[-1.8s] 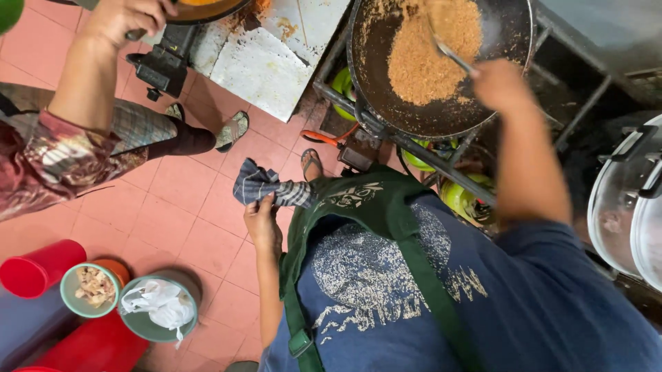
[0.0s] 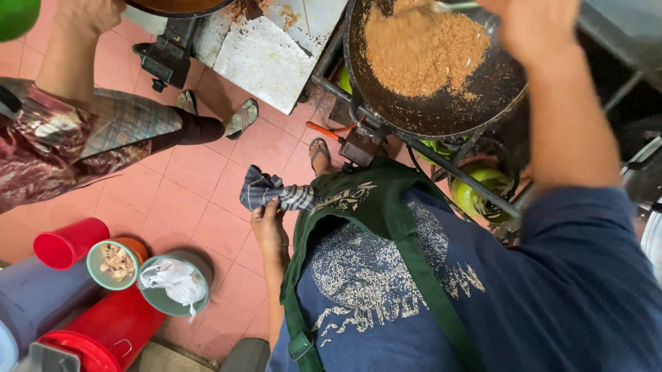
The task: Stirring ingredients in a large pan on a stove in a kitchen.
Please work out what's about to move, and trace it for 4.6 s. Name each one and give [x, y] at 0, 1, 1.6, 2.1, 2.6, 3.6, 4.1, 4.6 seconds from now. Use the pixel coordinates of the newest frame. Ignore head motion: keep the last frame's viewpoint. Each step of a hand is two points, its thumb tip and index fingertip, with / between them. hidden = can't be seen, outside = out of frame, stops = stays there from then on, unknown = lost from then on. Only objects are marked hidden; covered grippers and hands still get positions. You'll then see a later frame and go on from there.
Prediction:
metal spatula: hidden [478, 106] [440, 120] [537, 113] [519, 69] [473, 107] [424, 94] [438, 29]

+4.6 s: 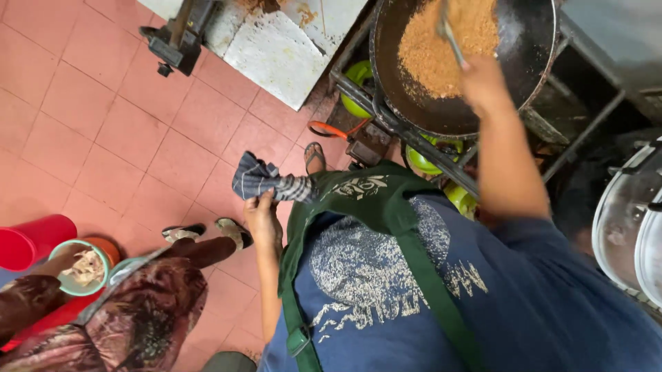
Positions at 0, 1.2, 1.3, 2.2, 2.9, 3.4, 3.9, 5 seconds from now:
metal spatula: [447, 29] [498, 8] outside [450, 26] [489, 74] [436, 69] [415, 56] [501, 36]
right hand: [466, 77]/[458, 72] [543, 45]/[542, 33] [569, 33]/[572, 23] [510, 48]/[501, 36] [530, 100]/[539, 95] [480, 97]/[478, 93] [437, 95]/[439, 91] [532, 69]/[543, 64]

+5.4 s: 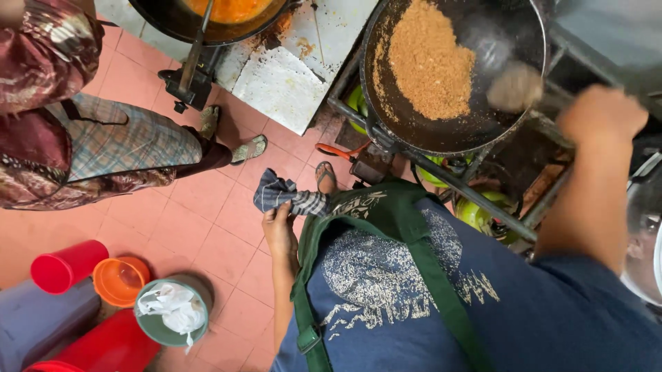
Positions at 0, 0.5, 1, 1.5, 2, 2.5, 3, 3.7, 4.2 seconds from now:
metal spatula: [528, 93] [489, 83] [443, 77] [419, 82] [470, 68] [469, 36] [473, 108] [412, 105] [400, 99]
right hand: [569, 109]/[589, 113] [531, 102]/[540, 102] [485, 103]/[482, 99] [460, 115]/[452, 111] [500, 92]/[503, 85] [510, 56]/[515, 46] [520, 117]/[516, 110] [454, 125]/[446, 118] [436, 138]/[430, 130]

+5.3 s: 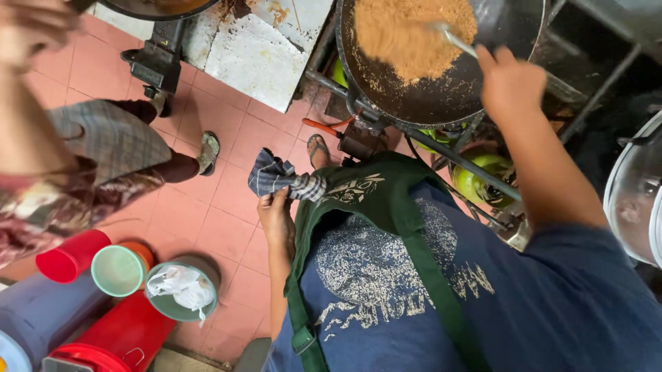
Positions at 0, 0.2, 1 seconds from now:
metal spatula: [443, 31] [446, 90] [448, 86]
blue checkered cloth: [279, 179] [278, 178] [277, 166]
right hand: [496, 68]/[488, 47] [482, 123]/[484, 108] [484, 127]/[480, 115]

